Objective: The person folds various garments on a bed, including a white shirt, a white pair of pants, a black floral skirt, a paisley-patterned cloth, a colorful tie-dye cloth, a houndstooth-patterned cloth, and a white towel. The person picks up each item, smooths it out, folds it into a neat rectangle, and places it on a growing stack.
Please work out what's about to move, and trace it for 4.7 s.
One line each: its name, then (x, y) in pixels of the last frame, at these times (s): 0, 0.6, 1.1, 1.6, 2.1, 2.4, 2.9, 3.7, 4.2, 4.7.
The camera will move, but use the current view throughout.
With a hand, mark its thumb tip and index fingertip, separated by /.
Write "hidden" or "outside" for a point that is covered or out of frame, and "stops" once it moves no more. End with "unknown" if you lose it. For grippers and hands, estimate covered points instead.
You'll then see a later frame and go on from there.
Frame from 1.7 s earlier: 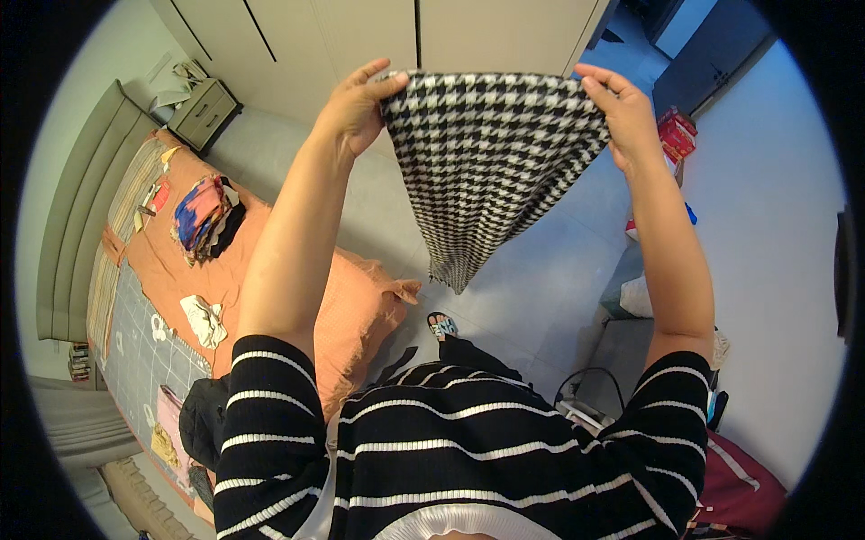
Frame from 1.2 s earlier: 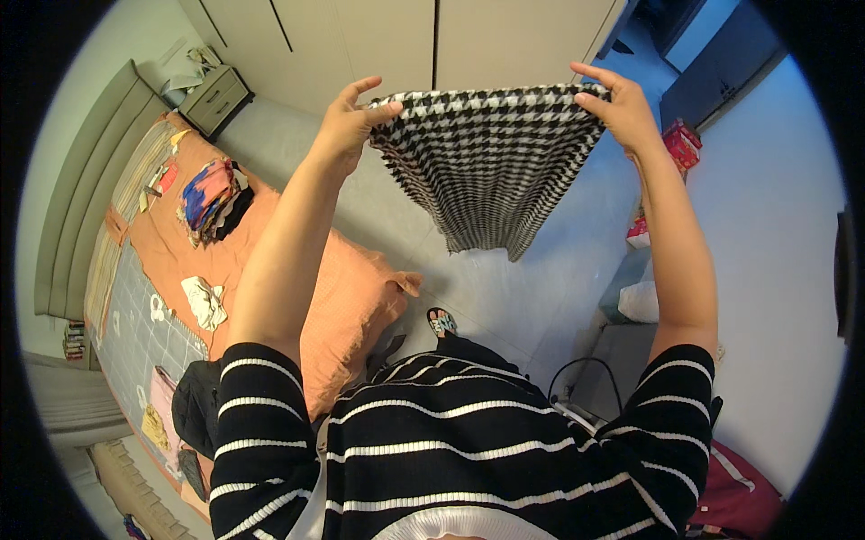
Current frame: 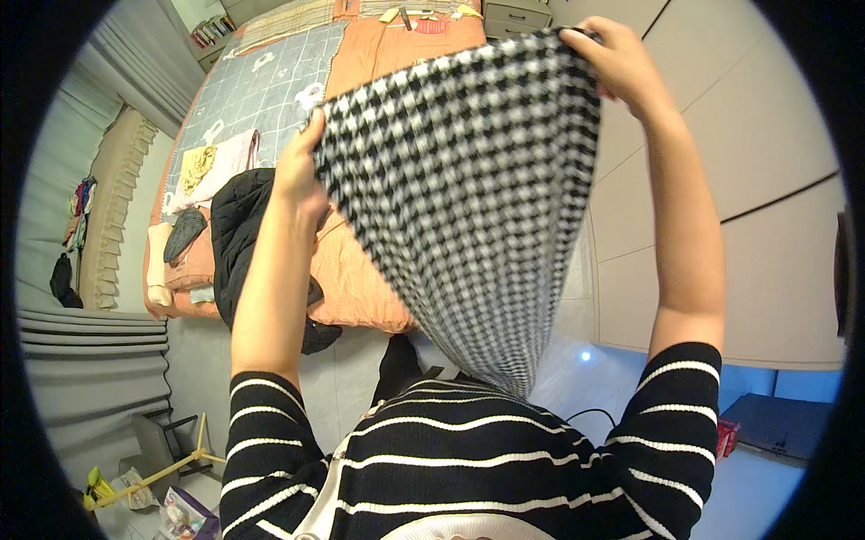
houndstooth scarf: (480, 202) (427, 212) (433, 224) (434, 230) (440, 235) (440, 224) (430, 204) (413, 279) (409, 220) (412, 232)
left hand: (323, 101)/(352, 101) (383, 245)/(366, 245) (405, 313)/(405, 311) (423, 312)/(409, 314) (420, 308)/(428, 307) (429, 308)/(430, 308) (409, 272)/(463, 258) (370, 377)/(378, 368) (353, 215)/(356, 226) (373, 295)/(376, 303)
right hand: (567, 32)/(580, 42) (472, 243)/(484, 236) (497, 322)/(501, 317) (503, 323)/(513, 316) (513, 312)/(513, 302) (516, 277)/(507, 282) (476, 206)/(452, 217) (474, 334)/(461, 344) (472, 206)/(462, 221) (458, 290)/(464, 293)

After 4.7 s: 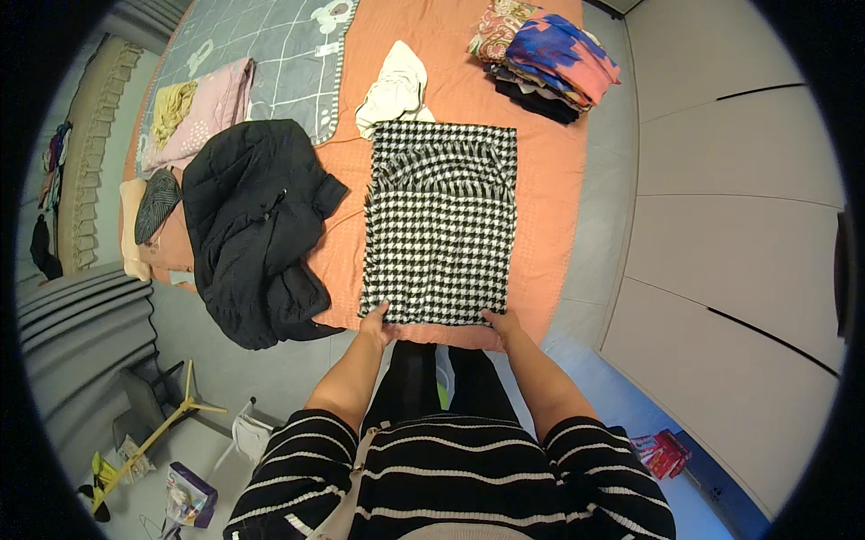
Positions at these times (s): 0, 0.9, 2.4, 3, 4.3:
houndstooth scarf: (439, 227) (467, 299) (455, 238) (457, 278) (565, 31)
left hand: (386, 303)/(388, 308) (373, 321)/(383, 321) (406, 256)/(397, 254) (388, 285)/(390, 281) (475, 71)/(452, 52)
right hand: (484, 309)/(488, 309) (526, 321)/(522, 323) (499, 259)/(504, 257) (504, 301)/(507, 291) (566, 73)/(581, 55)

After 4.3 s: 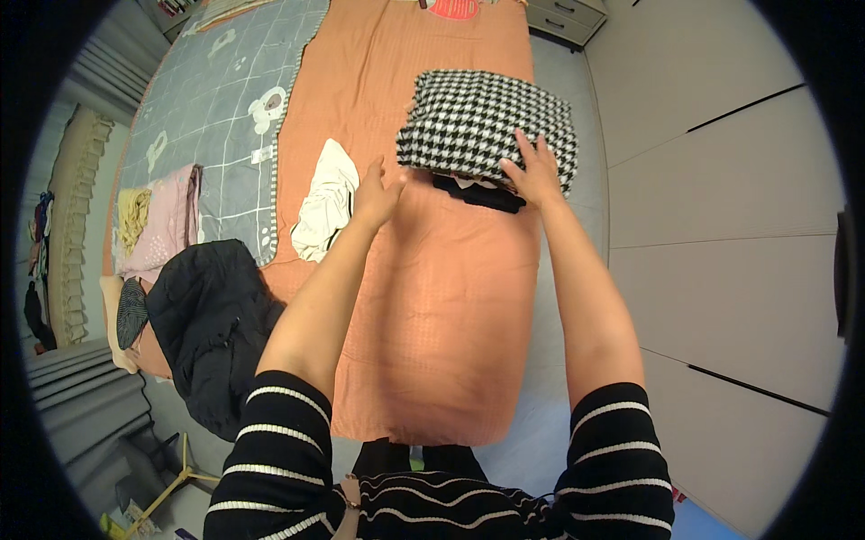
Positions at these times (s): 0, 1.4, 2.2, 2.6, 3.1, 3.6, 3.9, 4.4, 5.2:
houndstooth scarf: (487, 128) (482, 176) stops
white T-shirt with black trim: (326, 202) (385, 374) (340, 422) (315, 424) (357, 457) (385, 421) (365, 477) (367, 434) (368, 524)
left hand: (401, 179)/(377, 156) (263, 403)/(280, 385) (217, 509)/(181, 474) (239, 536)/(245, 495) (360, 532)/(362, 495) (245, 446)/(246, 429) outside (153, 454)/(138, 443) outside/(207, 536)
right hand: (506, 161)/(523, 132) (519, 373)/(507, 372) (558, 445)/(547, 420) outside outside outside/(663, 492) unknown

